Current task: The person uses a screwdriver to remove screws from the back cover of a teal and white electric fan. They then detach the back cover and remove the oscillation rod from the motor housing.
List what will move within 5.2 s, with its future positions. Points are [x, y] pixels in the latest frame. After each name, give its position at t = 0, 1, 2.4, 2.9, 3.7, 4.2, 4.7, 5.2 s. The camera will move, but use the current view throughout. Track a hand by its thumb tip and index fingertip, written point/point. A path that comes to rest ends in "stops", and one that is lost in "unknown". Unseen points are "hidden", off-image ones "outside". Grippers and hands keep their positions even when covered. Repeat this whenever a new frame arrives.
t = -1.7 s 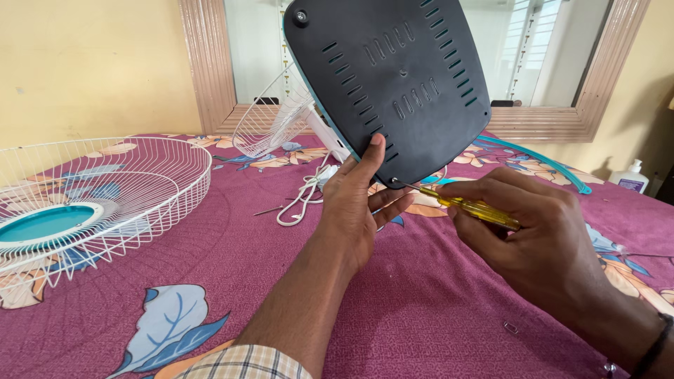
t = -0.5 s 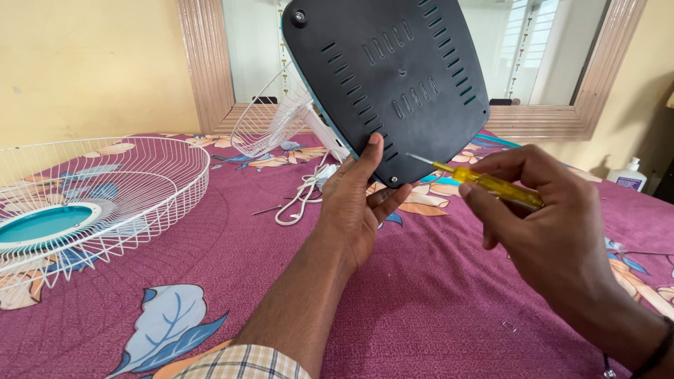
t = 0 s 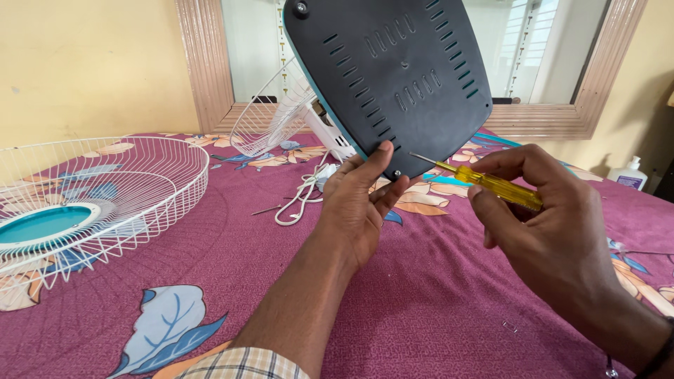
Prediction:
yellow screwdriver: [477, 180] [462, 189] [466, 182] [466, 187] [464, 188] [460, 188] [492, 159] [476, 163]
left hand: [390, 146]/[387, 148] [381, 139]/[380, 149] [386, 141]/[389, 149] [387, 140]/[390, 151] [387, 141]/[390, 150] [388, 140]/[391, 150] [378, 138]/[388, 147] [364, 132]/[387, 145]
right hand: [477, 194]/[479, 173] [460, 200]/[466, 177] [466, 196]/[473, 176] [469, 200]/[465, 177] [469, 201]/[468, 179] [480, 181]/[489, 218] [503, 165]/[511, 148] [495, 170]/[494, 166]

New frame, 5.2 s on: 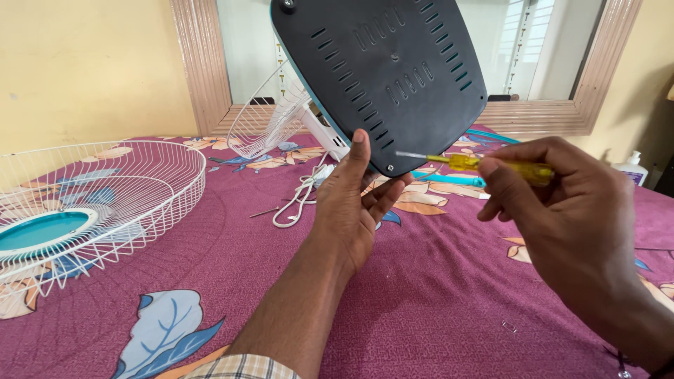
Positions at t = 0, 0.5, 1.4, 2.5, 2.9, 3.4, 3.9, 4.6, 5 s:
teal and white electric fan with black base: [373, 68] [376, 70] [376, 72] [371, 74] [370, 72] [372, 70] [374, 69] [373, 70] [382, 79]
yellow screwdriver: [474, 164] [465, 178] [459, 182] [448, 189] [476, 167] [459, 184] [457, 186] [449, 183] [443, 191]
left hand: [361, 135]/[384, 146] [367, 136]/[384, 149] [368, 139]/[383, 150] [362, 139]/[381, 151] [363, 136]/[381, 150] [371, 140]/[386, 147] [371, 138]/[384, 146] [371, 143]/[383, 147] [376, 148]/[385, 150]
right hand: [493, 171]/[492, 167] [478, 190]/[474, 168] [471, 196]/[472, 172] [460, 184]/[464, 194] [494, 170]/[485, 163] [469, 199]/[465, 175] [466, 200]/[458, 175] [452, 189]/[452, 173] [440, 191]/[445, 179]

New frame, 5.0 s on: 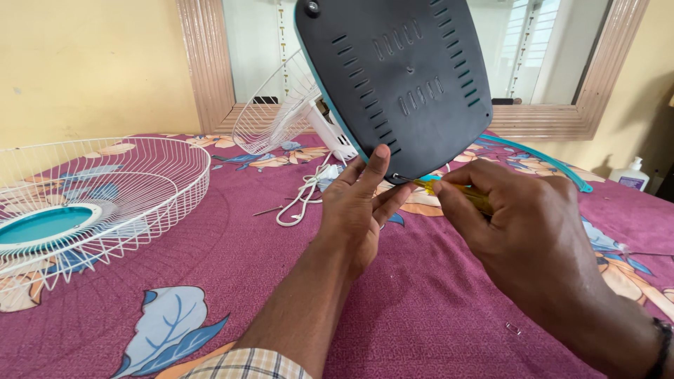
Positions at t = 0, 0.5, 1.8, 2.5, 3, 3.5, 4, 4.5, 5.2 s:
teal and white electric fan with black base: [389, 80] [388, 80] [377, 69] [381, 69] [383, 72] [384, 71] [385, 72] [383, 72] [375, 71]
yellow screwdriver: [449, 192] [450, 192] [465, 184] [459, 189] [461, 186] [461, 187] [462, 181] [440, 184] [438, 187]
left hand: [382, 148]/[390, 151] [384, 149]/[390, 152] [372, 136]/[383, 147] [378, 140]/[383, 151] [383, 143]/[382, 151] [383, 144]/[382, 151] [384, 144]/[383, 149] [378, 143]/[381, 150] [373, 141]/[376, 149]
right hand: [446, 191]/[451, 180] [450, 188]/[455, 193] [469, 197]/[462, 171] [462, 199]/[463, 178] [465, 196]/[460, 174] [463, 194]/[457, 171] [466, 193]/[457, 168] [442, 192]/[438, 175] [452, 185]/[461, 220]

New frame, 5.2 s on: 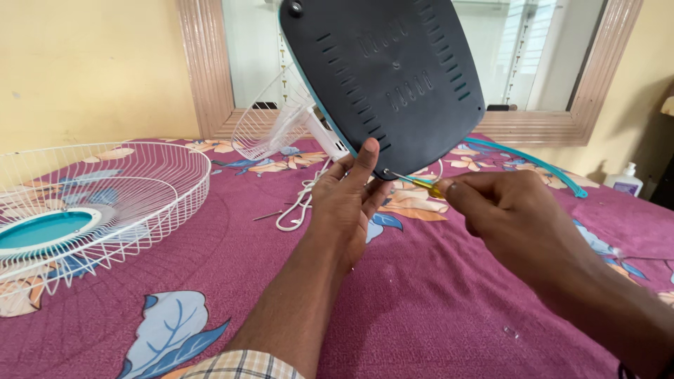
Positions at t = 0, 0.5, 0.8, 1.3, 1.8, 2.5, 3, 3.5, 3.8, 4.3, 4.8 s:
teal and white electric fan with black base: [375, 76] [376, 78] [376, 78] [376, 77] [377, 77] [377, 76] [382, 79] [387, 85] [393, 89] [387, 90] [382, 86]
yellow screwdriver: [437, 191] [479, 177] [475, 174] [464, 193] [450, 193] [451, 193] [445, 186] [427, 185] [419, 196] [423, 199] [468, 188]
right hand: [451, 189]/[460, 223] [478, 188]/[475, 167] [476, 189]/[470, 158] [459, 204]/[465, 184] [449, 203]/[451, 185] [448, 200]/[450, 185] [435, 183]/[429, 167] [432, 182]/[437, 188] [424, 194]/[449, 233] [426, 193]/[431, 228] [460, 197]/[462, 186]

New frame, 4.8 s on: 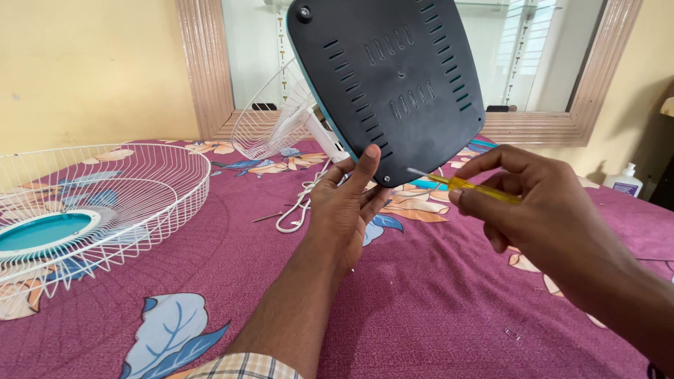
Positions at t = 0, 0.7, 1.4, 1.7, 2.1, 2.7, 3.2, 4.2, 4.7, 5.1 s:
teal and white electric fan with black base: [380, 85] [380, 82] [382, 87] [386, 91] [387, 90] [384, 93] [385, 95] [368, 101] [358, 77] [356, 76]
yellow screwdriver: [467, 187] [447, 191] [437, 186] [434, 187] [432, 189] [433, 200] [419, 197] [494, 177] [459, 182] [428, 186]
left hand: [374, 151]/[369, 157] [372, 149]/[369, 156] [376, 153]/[373, 161] [379, 156]/[376, 162] [378, 155]/[374, 163] [381, 155]/[381, 160] [379, 153]/[379, 160] [370, 148]/[371, 161] [350, 134]/[358, 150] [350, 132]/[360, 148]
right hand: [458, 197]/[460, 185] [445, 204]/[438, 179] [430, 192]/[436, 179] [430, 188]/[434, 185] [437, 191]/[438, 185] [433, 205]/[429, 194] [424, 199]/[424, 197] [511, 176]/[506, 200] [440, 193]/[428, 166] [422, 198]/[412, 174]

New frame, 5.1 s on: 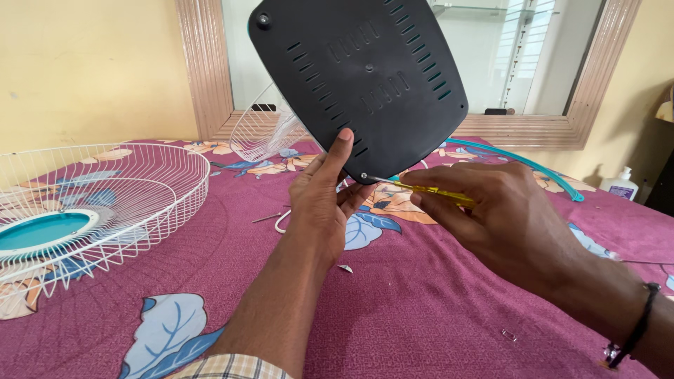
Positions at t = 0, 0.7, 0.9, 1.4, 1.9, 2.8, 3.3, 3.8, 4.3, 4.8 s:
teal and white electric fan with black base: [353, 81] [358, 84] [362, 85] [363, 90] [372, 97] [378, 100] [374, 87] [377, 112] [327, 74] [317, 101]
yellow screwdriver: [423, 189] [419, 187] [405, 185] [400, 192] [402, 201] [413, 214] [457, 188] [470, 186] [444, 240] [471, 211]
left hand: [347, 136]/[357, 152] [295, 135]/[354, 149] [308, 136]/[354, 153] [309, 140]/[356, 157] [319, 140]/[364, 157] [326, 143]/[358, 158] [326, 133]/[350, 151] [377, 150]/[372, 161] [329, 128]/[311, 138] [329, 138]/[324, 154]
right hand: [417, 202]/[408, 178] [415, 188]/[409, 181] [420, 187]/[408, 187] [407, 190]/[402, 195] [411, 199]/[416, 212] [422, 198]/[400, 224] [465, 194]/[453, 204] [467, 191]/[461, 184] [447, 254]/[448, 244] [468, 219]/[473, 219]

